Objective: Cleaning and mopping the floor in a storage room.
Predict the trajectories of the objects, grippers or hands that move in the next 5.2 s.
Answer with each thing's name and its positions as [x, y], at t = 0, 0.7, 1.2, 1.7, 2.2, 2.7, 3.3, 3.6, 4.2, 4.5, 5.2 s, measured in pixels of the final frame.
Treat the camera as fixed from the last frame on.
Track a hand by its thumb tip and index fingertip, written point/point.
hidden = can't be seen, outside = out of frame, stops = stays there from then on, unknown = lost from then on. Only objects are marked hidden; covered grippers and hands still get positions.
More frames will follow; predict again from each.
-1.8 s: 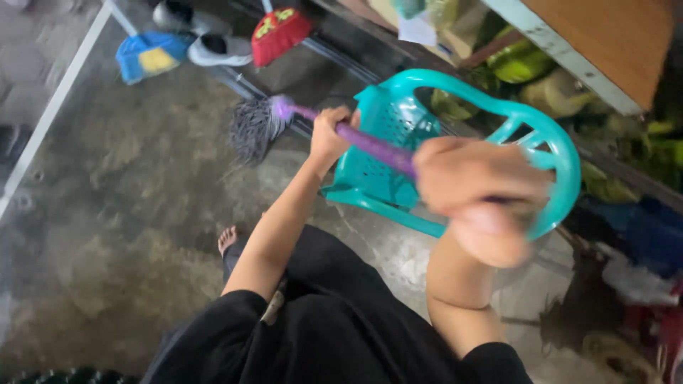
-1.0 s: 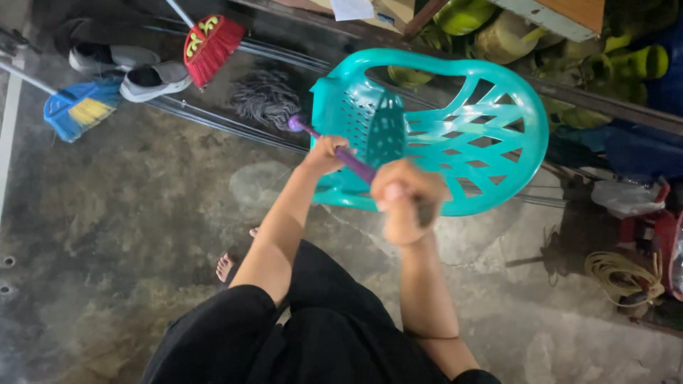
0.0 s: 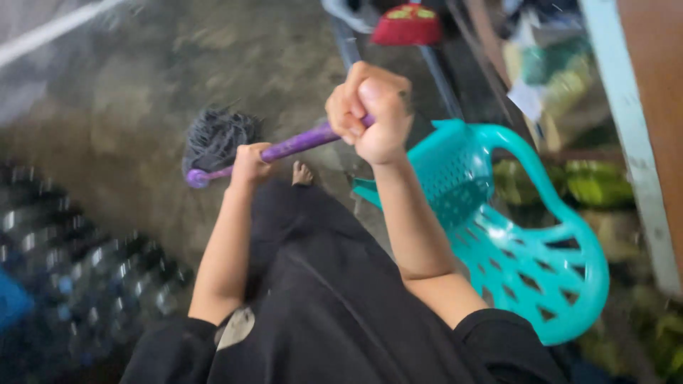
purple-handled string mop: [256, 158] [323, 247] [405, 268] [314, 328] [374, 363] outside outside outside outside outside outside
left hand: [273, 155]/[270, 158] [348, 204]/[340, 204] [425, 243]/[418, 240] [327, 282]/[319, 277] [374, 311]/[371, 303] [481, 362]/[475, 358] [325, 378]/[322, 378] outside outside [319, 374]/[316, 379] [218, 372]/[214, 380]
right hand: [371, 79]/[364, 111] [478, 346]/[469, 340] outside outside outside outside outside outside outside outside outside

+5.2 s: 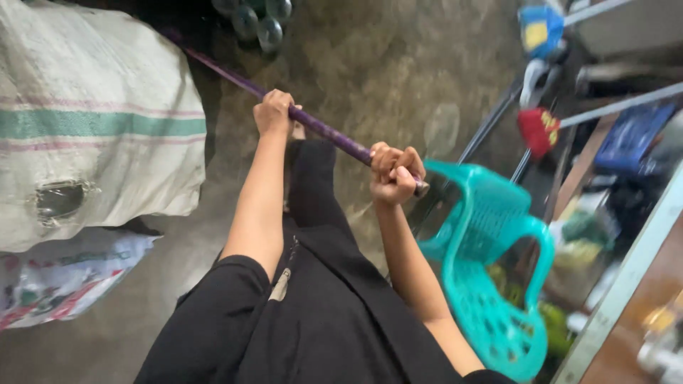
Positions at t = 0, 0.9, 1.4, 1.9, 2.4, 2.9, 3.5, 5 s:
purple-handled string mop: [275, 103] outside outside outside outside outside outside outside
left hand: [299, 106]/[291, 106] outside outside outside outside outside outside outside
right hand: [400, 173]/[400, 175] outside outside outside outside outside outside unknown

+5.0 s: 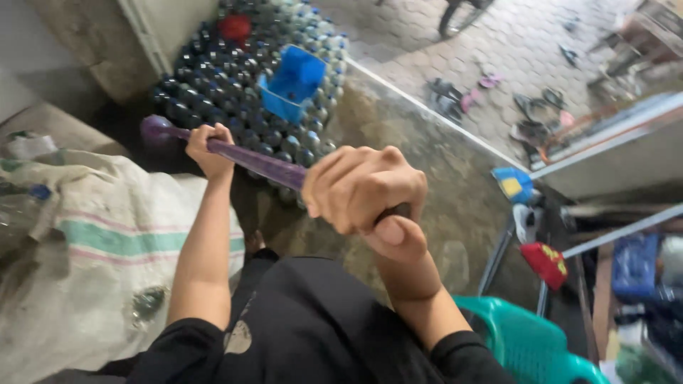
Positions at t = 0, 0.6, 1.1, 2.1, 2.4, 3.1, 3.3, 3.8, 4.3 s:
purple-handled string mop: [217, 146] [342, 347] outside outside outside outside outside outside outside
left hand: [219, 122]/[217, 137] [336, 267]/[327, 272] [358, 378]/[354, 366] outside outside outside outside outside outside
right hand: [389, 226]/[369, 229] outside outside outside outside outside outside outside outside

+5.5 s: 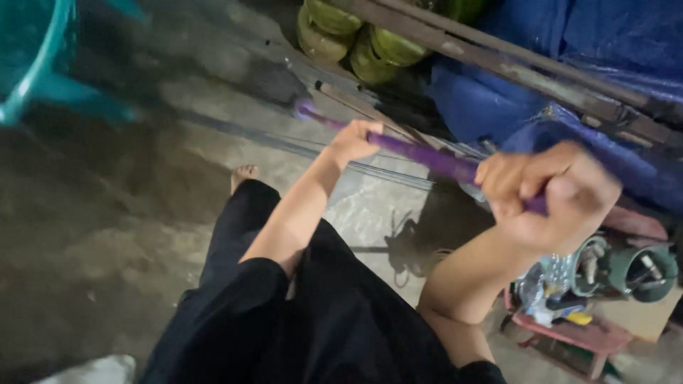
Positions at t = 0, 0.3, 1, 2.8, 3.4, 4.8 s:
purple-handled string mop: [361, 134] [308, 113] [182, 79] [348, 193] [446, 227] [479, 304]
left hand: [380, 136]/[373, 133] [333, 144]/[337, 135] [207, 107]/[208, 97] [359, 210]/[363, 205] [431, 251]/[426, 246] [444, 308]/[448, 306]
right hand: [577, 181]/[531, 184] [526, 150]/[482, 147] [262, 97]/[266, 121] unknown

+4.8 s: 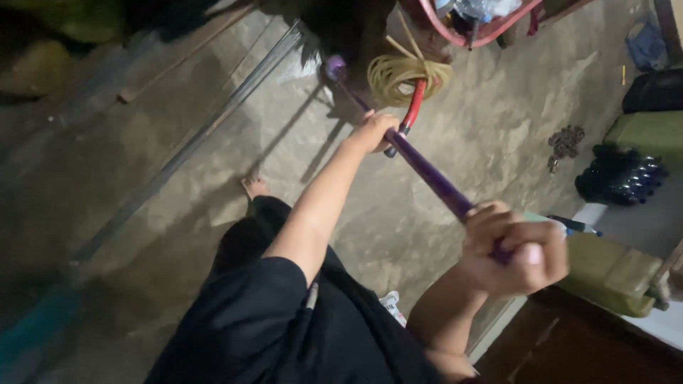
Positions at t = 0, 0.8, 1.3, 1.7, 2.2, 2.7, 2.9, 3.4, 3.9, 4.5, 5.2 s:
purple-handled string mop: [380, 126] [205, 335] [264, 321] [452, 246] [453, 281] outside outside [425, 321] [591, 166] [529, 266] [466, 335]
left hand: [392, 138]/[392, 134] [229, 290]/[216, 291] [265, 260]/[261, 267] [430, 196]/[421, 194] [429, 218]/[425, 214] [346, 345]/[335, 349] [345, 360]/[329, 371] [387, 271]/[385, 277] [556, 132]/[538, 139] [482, 220]/[479, 220] [430, 309]/[421, 311]
right hand: [533, 247]/[508, 245] [256, 308]/[261, 304] [375, 353]/[378, 344] [614, 371]/[601, 360] outside/[634, 364] outside outside [546, 332]/[537, 327] outside outside [561, 327]/[560, 328]

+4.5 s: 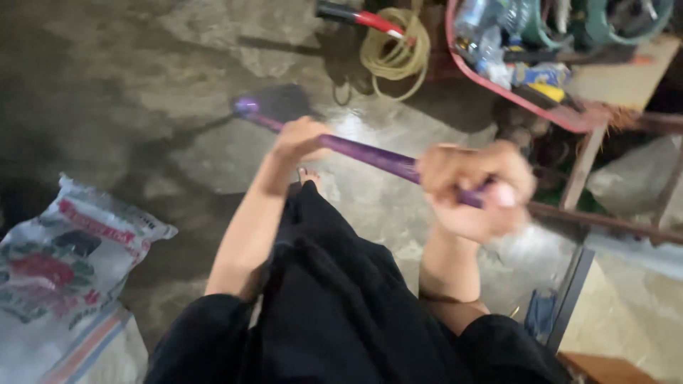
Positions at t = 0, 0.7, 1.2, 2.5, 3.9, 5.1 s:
purple-handled string mop: [309, 137] [167, 193] [487, 166] [324, 239] [657, 218] [526, 253]
left hand: [326, 146]/[324, 145] [183, 196]/[171, 175] [444, 168]/[461, 161] [310, 226]/[300, 219] [572, 231]/[581, 202] [487, 230]/[482, 225]
right hand: [501, 196]/[465, 186] [258, 239]/[255, 239] [671, 234]/[655, 241] [429, 253]/[423, 257] [662, 281]/[648, 276] outside

